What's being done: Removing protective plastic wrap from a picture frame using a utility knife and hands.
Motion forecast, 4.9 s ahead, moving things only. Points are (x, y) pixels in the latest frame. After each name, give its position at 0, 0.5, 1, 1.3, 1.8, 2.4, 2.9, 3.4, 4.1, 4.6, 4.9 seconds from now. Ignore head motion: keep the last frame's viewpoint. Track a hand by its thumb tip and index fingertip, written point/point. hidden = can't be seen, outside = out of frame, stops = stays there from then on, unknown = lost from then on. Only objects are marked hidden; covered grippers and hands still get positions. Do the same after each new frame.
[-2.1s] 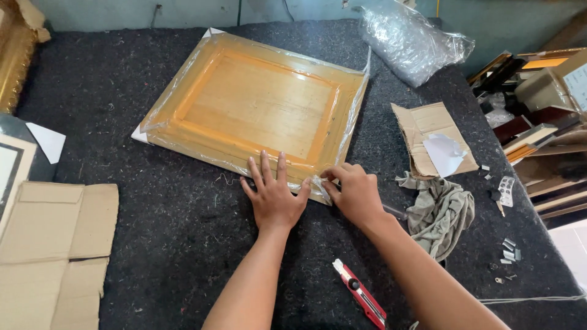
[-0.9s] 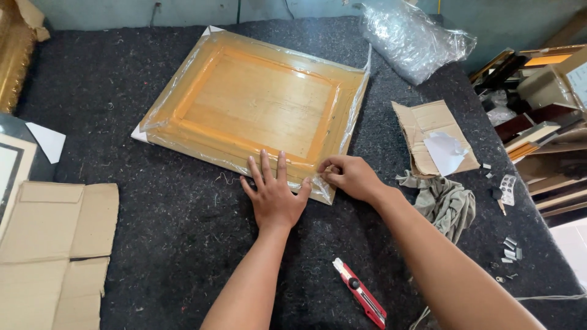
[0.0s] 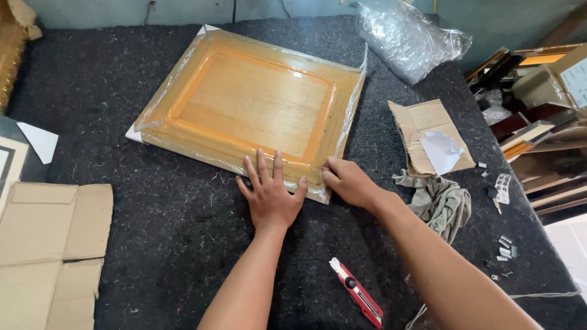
red-collared screwdriver: (384, 203) (384, 203) (384, 203) (384, 203) (384, 203) (384, 203) (364, 201) (355, 213) (340, 221) (346, 223) (351, 220)
plastic-wrapped wooden picture frame: (253, 105) (254, 105) (263, 102) (262, 99) (264, 101) (258, 105) (257, 107) (257, 106) (254, 104) (249, 106) (249, 106)
right hand: (323, 175)/(327, 176) (377, 159)/(378, 165) (463, 109)/(467, 99) (450, 109)/(442, 102) (384, 130)/(387, 132) (340, 196)/(342, 188) (349, 206)/(356, 189) (349, 219)/(344, 203) (351, 235)/(338, 203) (335, 221)/(337, 231) (340, 220)/(344, 217)

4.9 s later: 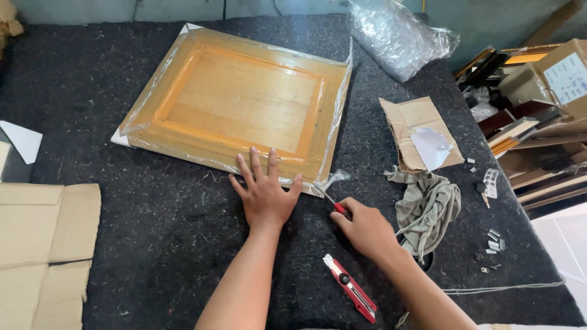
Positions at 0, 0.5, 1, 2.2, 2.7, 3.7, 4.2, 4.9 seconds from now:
red-collared screwdriver: (345, 214) (353, 181) (337, 163) (337, 163) (337, 163) (337, 163) (337, 163) (366, 187)
plastic-wrapped wooden picture frame: (242, 102) (244, 102) (244, 102) (244, 101) (244, 103) (249, 94) (249, 97) (254, 105)
left hand: (302, 177)/(271, 151) (302, 176)/(272, 150) (302, 176)/(271, 150) (302, 176)/(272, 151) (302, 177)/(272, 151) (303, 178)/(277, 148) (304, 179)/(280, 151) (324, 200)/(308, 200)
right hand: (334, 215)/(338, 213) (347, 183)/(350, 179) (316, 178)/(323, 185) (321, 186)/(325, 183) (313, 183)/(323, 184) (440, 107)/(434, 101) (444, 102)/(442, 105) (350, 199)/(357, 181)

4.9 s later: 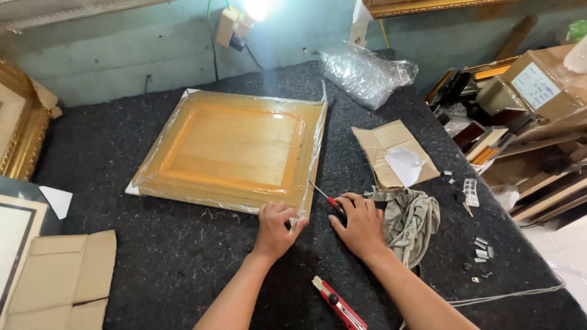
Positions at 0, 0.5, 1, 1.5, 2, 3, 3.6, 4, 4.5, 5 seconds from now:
red-collared screwdriver: (336, 205) (328, 219) (325, 225) (320, 218) (323, 221) (317, 219) (315, 216) (319, 233) (323, 226) (328, 214)
left hand: (307, 222)/(293, 224) (291, 235)/(280, 242) (285, 237)/(280, 212) (286, 234)/(281, 208) (291, 229)/(280, 209) (283, 228)/(280, 209) stops
right hand: (331, 219)/(337, 202) (332, 226)/(325, 209) (333, 227)/(327, 220) (331, 227)/(321, 218) (327, 219)/(330, 230) (328, 231)/(337, 228) (324, 229)/(336, 235) (322, 223)/(327, 244) (325, 222)/(334, 232) (328, 214)/(337, 227)

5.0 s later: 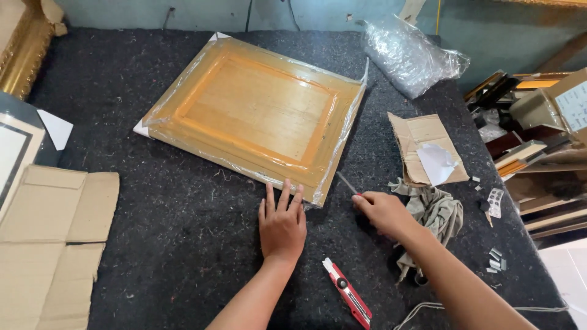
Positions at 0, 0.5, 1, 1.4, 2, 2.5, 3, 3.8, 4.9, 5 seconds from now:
red-collared screwdriver: (364, 200) (367, 213) (369, 227) stops
right hand: (350, 198)/(354, 213) (317, 197)/(317, 192) (317, 192)/(317, 188) (318, 193)/(320, 189) (320, 193)/(321, 191) (321, 200)/(320, 193) (315, 194)/(316, 190) (323, 198)/(319, 194) (324, 191)/(318, 187) (322, 195)/(319, 190)

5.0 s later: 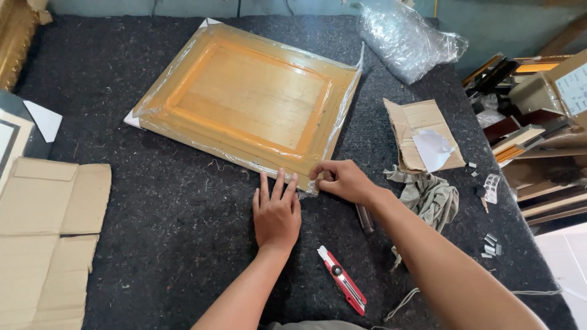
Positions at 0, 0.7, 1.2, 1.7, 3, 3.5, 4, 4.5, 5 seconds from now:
plastic-wrapped wooden picture frame: (250, 97) (251, 97) (251, 98) (251, 97) (251, 98) (251, 99) (255, 97) (259, 90) (266, 93)
right hand: (318, 185)/(314, 179) (314, 191)/(314, 186) (318, 184)/(315, 177) (313, 182)/(311, 177) (314, 184)/(316, 181) (313, 181)/(320, 181) (420, 122)/(419, 130) (444, 108)/(440, 114) (453, 99)/(440, 118)

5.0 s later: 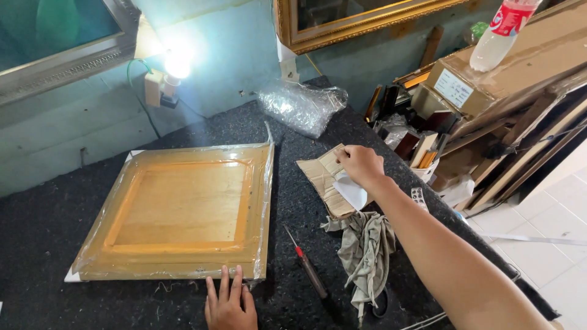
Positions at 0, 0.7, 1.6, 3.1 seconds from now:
plastic-wrapped wooden picture frame: (183, 206) (173, 216) (163, 220) (170, 213)
left hand: (246, 287)/(240, 267) (242, 292)/(236, 270) (240, 293)/(231, 272) (255, 299)/(256, 273)
right hand: (338, 150)/(338, 166) (254, 270)/(257, 271) (253, 270)/(256, 270) (305, 186)/(307, 185)

